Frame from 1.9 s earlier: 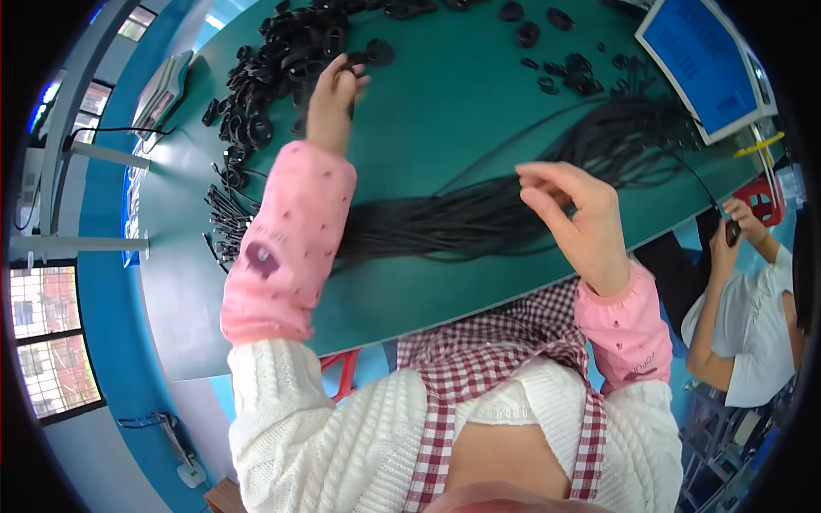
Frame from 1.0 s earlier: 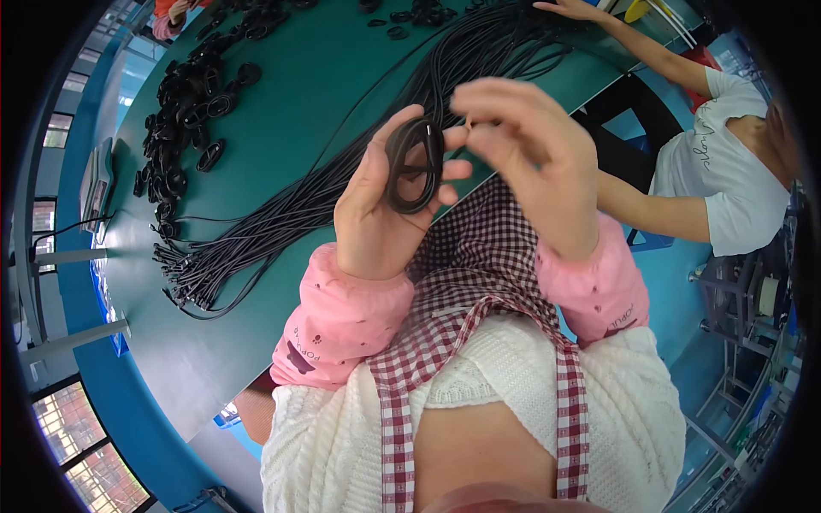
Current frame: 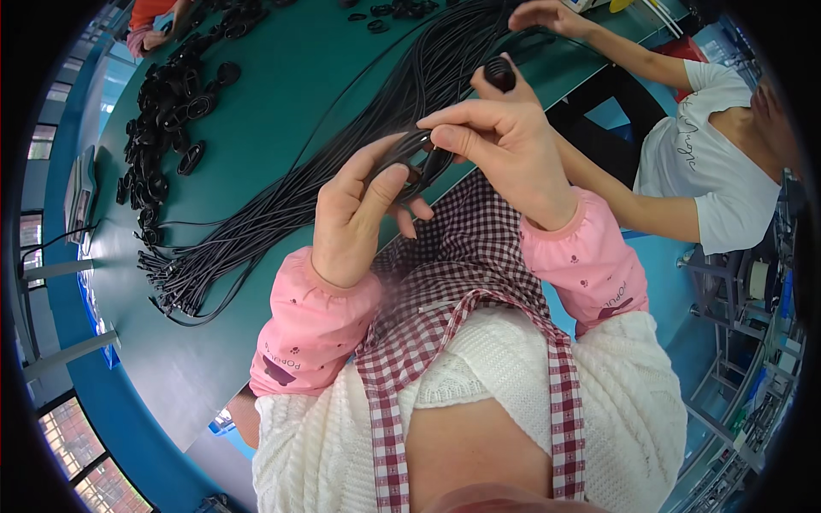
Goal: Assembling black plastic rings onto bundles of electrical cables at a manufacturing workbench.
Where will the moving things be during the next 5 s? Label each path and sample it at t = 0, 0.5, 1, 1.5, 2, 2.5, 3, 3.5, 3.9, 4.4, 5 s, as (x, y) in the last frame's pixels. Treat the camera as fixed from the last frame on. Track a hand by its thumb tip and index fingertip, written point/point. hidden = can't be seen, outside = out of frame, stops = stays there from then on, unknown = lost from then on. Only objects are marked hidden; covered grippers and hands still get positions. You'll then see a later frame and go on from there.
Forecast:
coiled black cable: (410, 164) (430, 151) (423, 163) (406, 196) (385, 196) (350, 193) (351, 200) (354, 197) (365, 194) (343, 191) (280, 204)
left hand: (398, 167)/(405, 139) (407, 166)/(420, 134) (417, 197)/(415, 139) (388, 177)/(420, 154) (341, 140)/(426, 149) (301, 144)/(379, 149) (297, 151)/(378, 153) (302, 146)/(387, 149) (313, 150)/(388, 149) (290, 149)/(367, 140) (236, 177)/(282, 164)
right hand: (436, 137)/(426, 124) (453, 152)/(442, 131) (454, 160)/(441, 127) (430, 180)/(409, 160) (413, 192)/(414, 177) (415, 226)/(421, 214) (413, 218)/(414, 207) (419, 176)/(412, 159) (390, 185)/(384, 167) (387, 200)/(381, 184) (337, 237)/(315, 206)

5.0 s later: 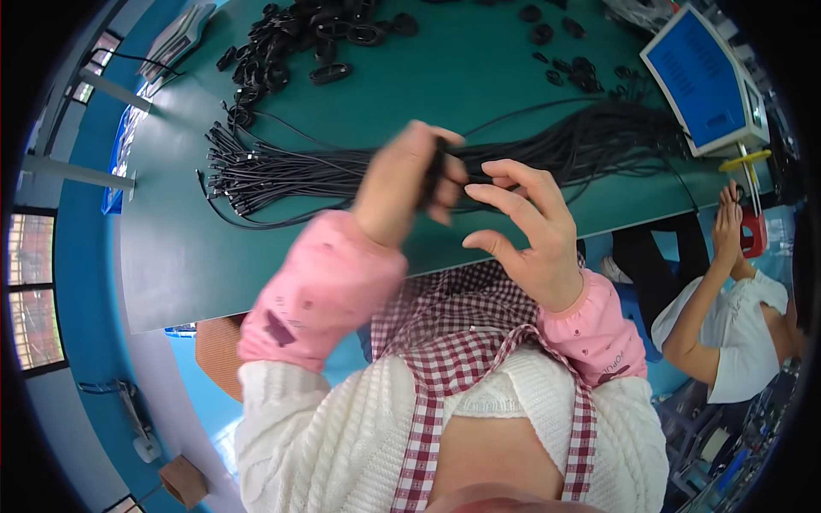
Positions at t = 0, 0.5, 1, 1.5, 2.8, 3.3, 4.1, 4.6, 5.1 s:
coiled black cable: (432, 174) (221, 64) stops
small clump of black rings: hidden (588, 82) (507, 64) (544, 99) (535, 82) (531, 83) hidden hidden hidden
small clump of black rings: hidden hidden hidden hidden (551, 66) (551, 66) (548, 79) (529, 69) hidden
left hand: (411, 124)/(447, 141) (247, 60)/(240, 55) (410, 77)/(419, 58) (411, 97)/(418, 99) (527, 78)/(524, 89) (526, 78)/(525, 90) (495, 60)/(500, 59) (523, 60)/(520, 74) (504, 76)/(504, 65)
right hand: (474, 235)/(479, 199) (590, 84)/(589, 81) (509, 67)/(511, 65) (531, 105)/(531, 106) (547, 84)/(548, 77) (538, 84)/(537, 87) (555, 82)/(557, 82) (540, 73)/(543, 69) (567, 67)/(565, 61)

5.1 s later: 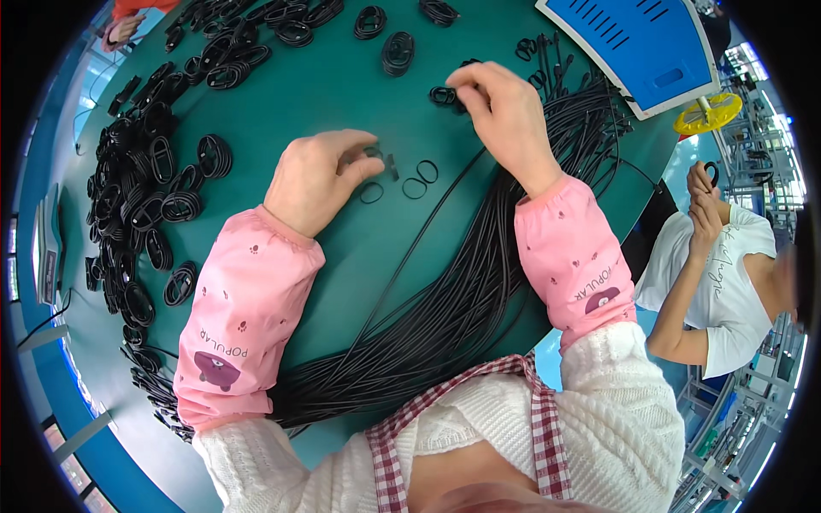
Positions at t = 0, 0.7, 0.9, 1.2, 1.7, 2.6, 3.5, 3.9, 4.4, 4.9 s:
small clump of black rings: (444, 96) (432, 97) (435, 95) (412, 118) (424, 131) (410, 144) (408, 133) (410, 131) hidden hidden
small clump of black rings: hidden hidden hidden hidden hidden hidden hidden hidden (462, 98) (430, 140)
left hand: (373, 165)/(366, 142) (404, 125)/(398, 127) (385, 156)/(372, 145) (398, 119)/(402, 112) (379, 141)/(388, 132) (374, 151)/(372, 154) (387, 139)/(391, 142) (396, 143)/(393, 148) (388, 175)/(380, 163) (401, 136)/(407, 124)
right hand: (458, 97)/(452, 88) (442, 93)/(438, 87) (448, 96)/(447, 91) (424, 116)/(423, 114) (432, 119)/(427, 115) (422, 143)/(414, 140) (423, 136)/(420, 122) (428, 125)/(425, 123) (469, 108)/(470, 103) (437, 124)/(428, 121)

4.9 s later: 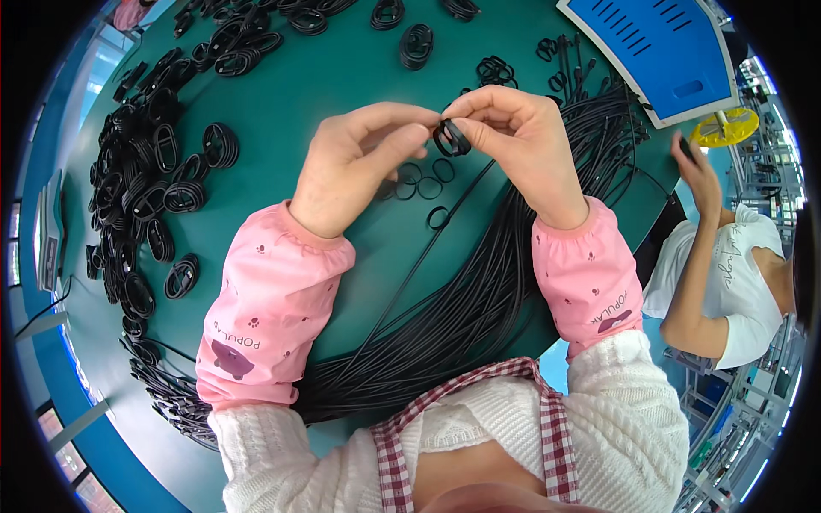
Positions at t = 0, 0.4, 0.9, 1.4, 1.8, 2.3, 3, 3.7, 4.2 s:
small clump of black rings: (450, 137) (450, 128) (422, 122) (437, 121) (463, 144) (442, 179) hidden hidden hidden
left hand: (421, 132)/(427, 120) (394, 148)/(391, 140) (419, 141)/(410, 140) (386, 96)/(389, 98) (444, 153)/(443, 146) (363, 179)/(373, 187) (393, 168)/(392, 157) (390, 141)/(394, 129) (379, 129)/(382, 123)
right hand: (459, 121)/(449, 118) (450, 119)/(448, 117) (442, 122)/(438, 121) (465, 117)/(456, 112) (487, 156)/(487, 145) (501, 190)/(514, 182) (488, 93)/(480, 86) (502, 73)/(495, 65) (506, 116)/(508, 114)

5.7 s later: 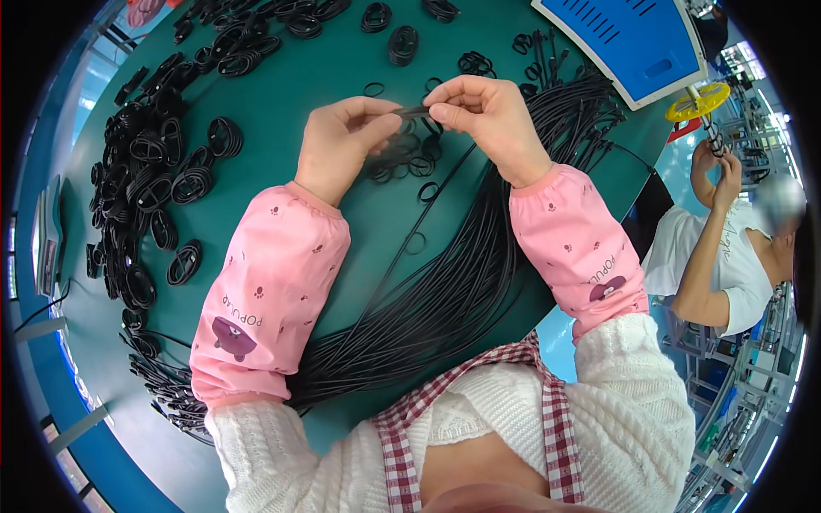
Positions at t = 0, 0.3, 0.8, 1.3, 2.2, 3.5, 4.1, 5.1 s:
small clump of black rings: (416, 113) (447, 109) hidden hidden hidden hidden hidden hidden
left hand: (397, 119)/(399, 114) (367, 114)/(372, 114) (356, 127)/(362, 111) (348, 136)/(348, 132) (392, 126)/(382, 124) (549, 385)/(532, 387) (534, 403)/(513, 402) (354, 215)/(356, 200)
right hand: (436, 110)/(431, 103) (455, 103)/(451, 95) (407, 139)/(401, 131) (431, 123)/(432, 122) (421, 128)/(415, 109) (572, 405)/(566, 401) (559, 396)/(544, 403) (518, 191)/(514, 174)

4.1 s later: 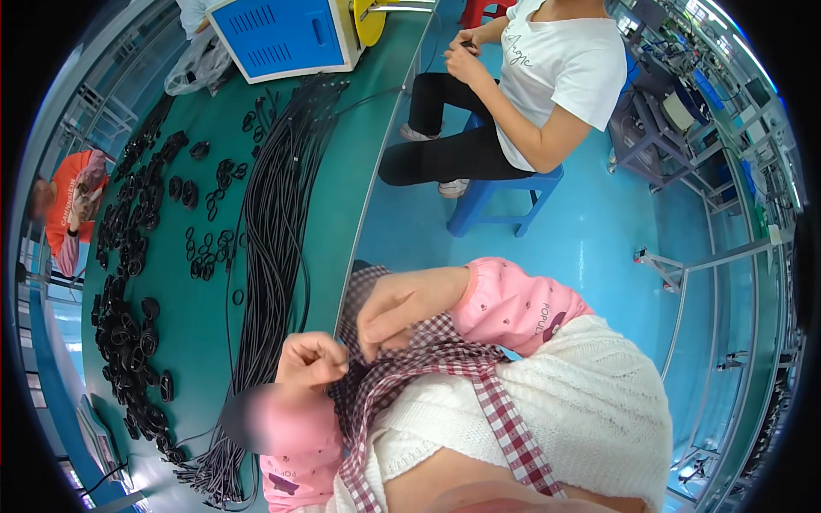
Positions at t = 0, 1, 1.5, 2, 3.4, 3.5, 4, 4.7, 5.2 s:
small clump of black rings: hidden hidden (266, 145) (224, 183) (208, 225) (208, 228) (209, 239) hidden hidden
left hand: (330, 361)/(338, 370) (201, 311)/(198, 303) (247, 315)/(241, 306) (219, 273)/(210, 265) (212, 269)/(213, 267) (204, 261)/(205, 258) (202, 273)/(199, 273) (220, 281)/(219, 274) (206, 283)/(198, 259)
right hand: (375, 342)/(378, 357) (251, 230)/(248, 223) (263, 143)/(263, 143) (222, 177)/(221, 179) (207, 215)/(203, 212) (205, 225)/(202, 221) (210, 227)/(205, 224) (209, 246)/(208, 238) (262, 138)/(266, 131)

